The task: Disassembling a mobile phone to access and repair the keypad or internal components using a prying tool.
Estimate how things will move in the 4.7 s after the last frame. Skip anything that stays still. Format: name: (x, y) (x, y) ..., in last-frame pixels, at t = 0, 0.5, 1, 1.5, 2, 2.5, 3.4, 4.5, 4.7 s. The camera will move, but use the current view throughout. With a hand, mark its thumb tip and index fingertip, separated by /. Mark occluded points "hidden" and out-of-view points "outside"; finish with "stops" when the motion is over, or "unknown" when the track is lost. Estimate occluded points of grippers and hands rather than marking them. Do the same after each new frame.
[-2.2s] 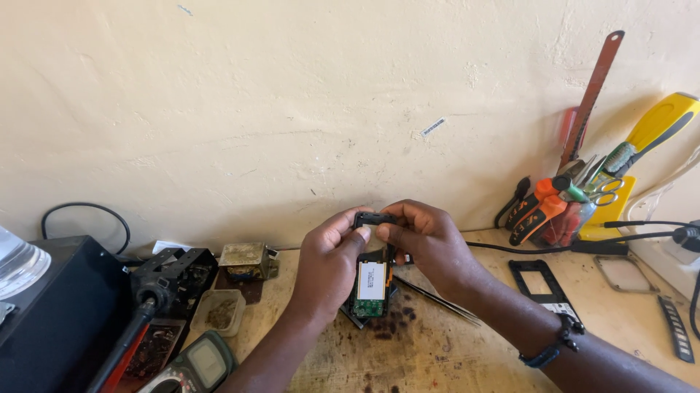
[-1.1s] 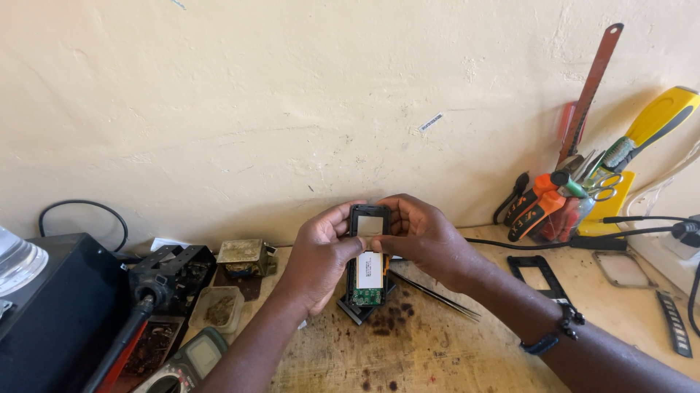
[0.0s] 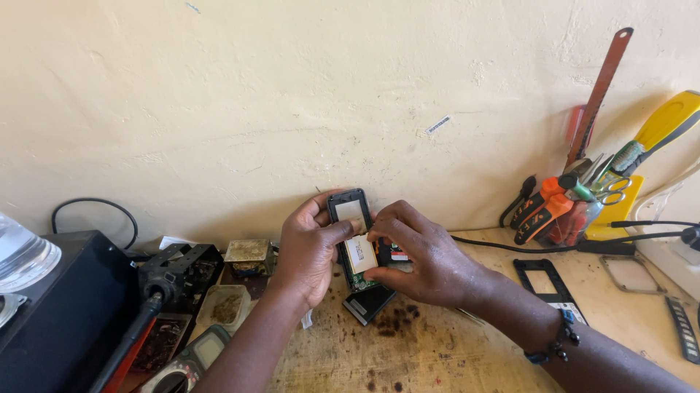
opened black phone with screen and green circuit board: (355, 242) (358, 244) (387, 276) (381, 265) (377, 255) stops
left hand: (359, 229)/(345, 190) (359, 225)/(348, 192) (372, 223)/(381, 217) (380, 225)/(381, 215) (371, 222)/(372, 203) (378, 226)/(377, 198) (376, 228)/(377, 196) (364, 220)/(362, 198) (364, 221)/(362, 200)
right hand: (364, 268)/(366, 235) (364, 265)/(361, 248) (388, 226)/(388, 227) (395, 219)/(387, 205) (386, 226)/(381, 209) (387, 218)/(379, 208) (386, 222)/(383, 209) (376, 232)/(368, 206) (376, 233)/(369, 208)

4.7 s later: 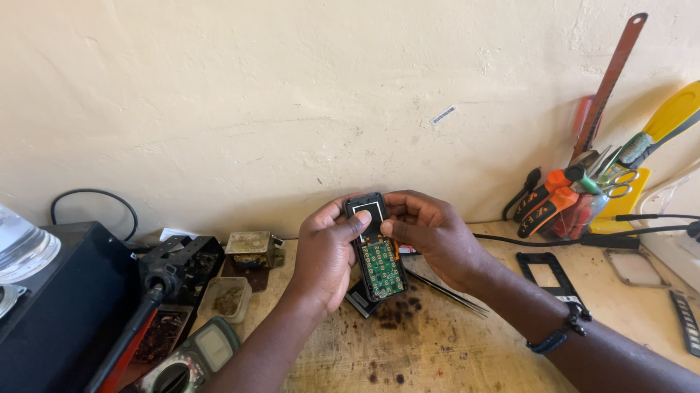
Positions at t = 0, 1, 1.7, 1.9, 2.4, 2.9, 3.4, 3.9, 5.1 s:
opened black phone with screen and green circuit board: (374, 248) (377, 246) (360, 234) (364, 237) (356, 276) (377, 297) (386, 305) hidden (394, 304)
white perforated keypad membrane: (569, 300) (569, 300) (569, 300) (569, 300) (569, 300) (569, 300) (569, 300) (569, 300) (426, 192)
left hand: (365, 215)/(364, 194) (373, 220)/(369, 189) (352, 212)/(349, 188) (340, 197)/(335, 190) (340, 226)/(344, 225) (369, 245)/(370, 241) (378, 246)/(380, 240) (549, 243)/(546, 248) (411, 180)/(411, 173)
right hand: (377, 227)/(370, 201) (382, 224)/(371, 196) (391, 258)/(369, 202) (394, 254)/(369, 216) (416, 220)/(406, 217) (418, 222)/(412, 220) (421, 190)/(414, 191) (403, 227)/(393, 239) (368, 211)/(367, 210)

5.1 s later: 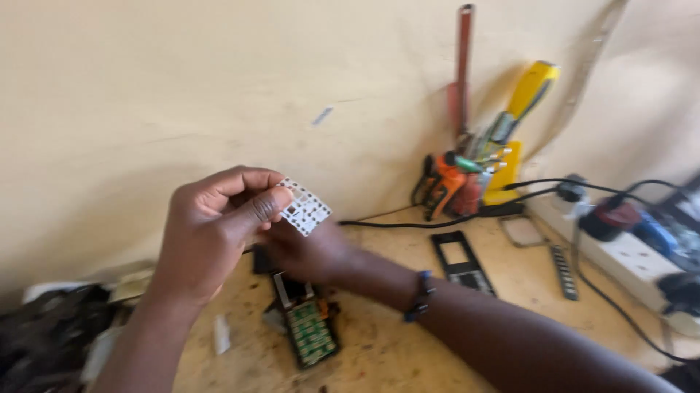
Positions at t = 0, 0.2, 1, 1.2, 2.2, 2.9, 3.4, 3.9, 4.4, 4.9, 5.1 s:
white perforated keypad membrane: (303, 206) (292, 237) (281, 234) (282, 238) (283, 257) (276, 258) (269, 251) (265, 244) (253, 243) (254, 245) (259, 246)
metal tweezers: (348, 300) (348, 300) (348, 300) (348, 300) (348, 300) (348, 300) (348, 300) (348, 300) (353, 308) (306, 213) (311, 208)
left hand: (285, 196)/(287, 188) (276, 232)/(276, 219) (246, 218)/(267, 230) (258, 233)/(266, 231) (266, 246)/(268, 242) (266, 241)/(264, 243) (252, 240)/(253, 241) (269, 243)/(270, 259) (259, 241)/(262, 252) (259, 241)/(269, 259) (265, 244)/(272, 263)
right hand: (259, 231)/(258, 230) (301, 213)/(292, 211) (297, 244)/(293, 219) (296, 247)/(291, 223) (288, 251)/(294, 245) (284, 263)/(289, 255) (285, 253)/(282, 236) (288, 241)/(286, 228) (339, 298)/(348, 296) (314, 207)/(303, 201) (310, 212)/(314, 191)

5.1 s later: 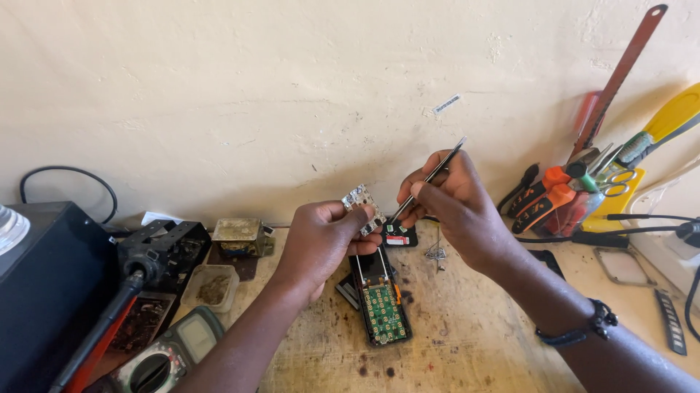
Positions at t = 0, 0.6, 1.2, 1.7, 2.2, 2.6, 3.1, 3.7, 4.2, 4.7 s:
white perforated keypad membrane: (363, 209) (371, 214) (368, 212) (372, 216) (377, 221) (379, 224) (382, 226) (382, 225) (356, 203) (370, 215)
metal tweezers: (427, 180) (421, 186) (419, 187) (418, 189) (417, 191) (417, 190) (419, 191) (419, 193) (411, 201) (420, 189)
left hand: (370, 207)/(370, 227) (378, 214)/(377, 226) (373, 215)/(374, 218) (377, 215)/(375, 217) (382, 219)/(383, 225) (386, 222)/(385, 224) (389, 225)/(386, 232) (391, 228)/(390, 235) (360, 208)/(362, 210) (376, 216)/(376, 221)
right hand: (416, 187)/(423, 167) (409, 194)/(417, 175) (394, 213)/(411, 179) (390, 213)/(406, 184) (392, 219)/(403, 189) (391, 222)/(401, 193) (395, 224)/(404, 194) (400, 224)/(404, 196) (393, 234)/(395, 208) (393, 211)/(408, 186)

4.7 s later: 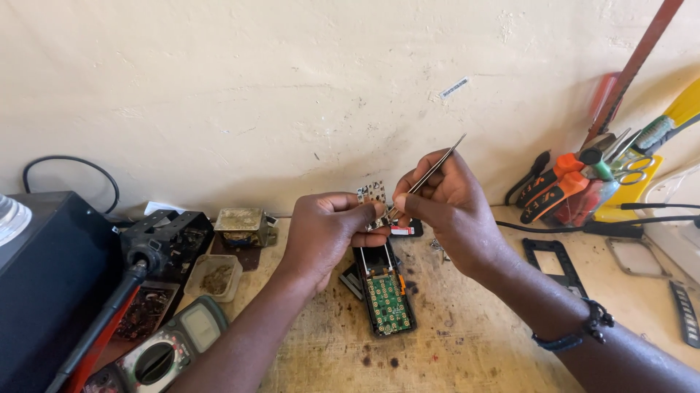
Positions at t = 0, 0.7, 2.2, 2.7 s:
white perforated keypad membrane: (374, 205) (380, 210) (388, 218) (366, 199)
metal tweezers: (425, 177) (421, 182) (423, 179) (447, 157)
left hand: (380, 205)/(380, 211) (389, 211)/(389, 218) (394, 218)/(395, 214) (374, 201)/(376, 204)
right hand: (398, 200)/(414, 175) (396, 212)/(405, 185) (401, 206)/(408, 181) (418, 183)/(431, 167)

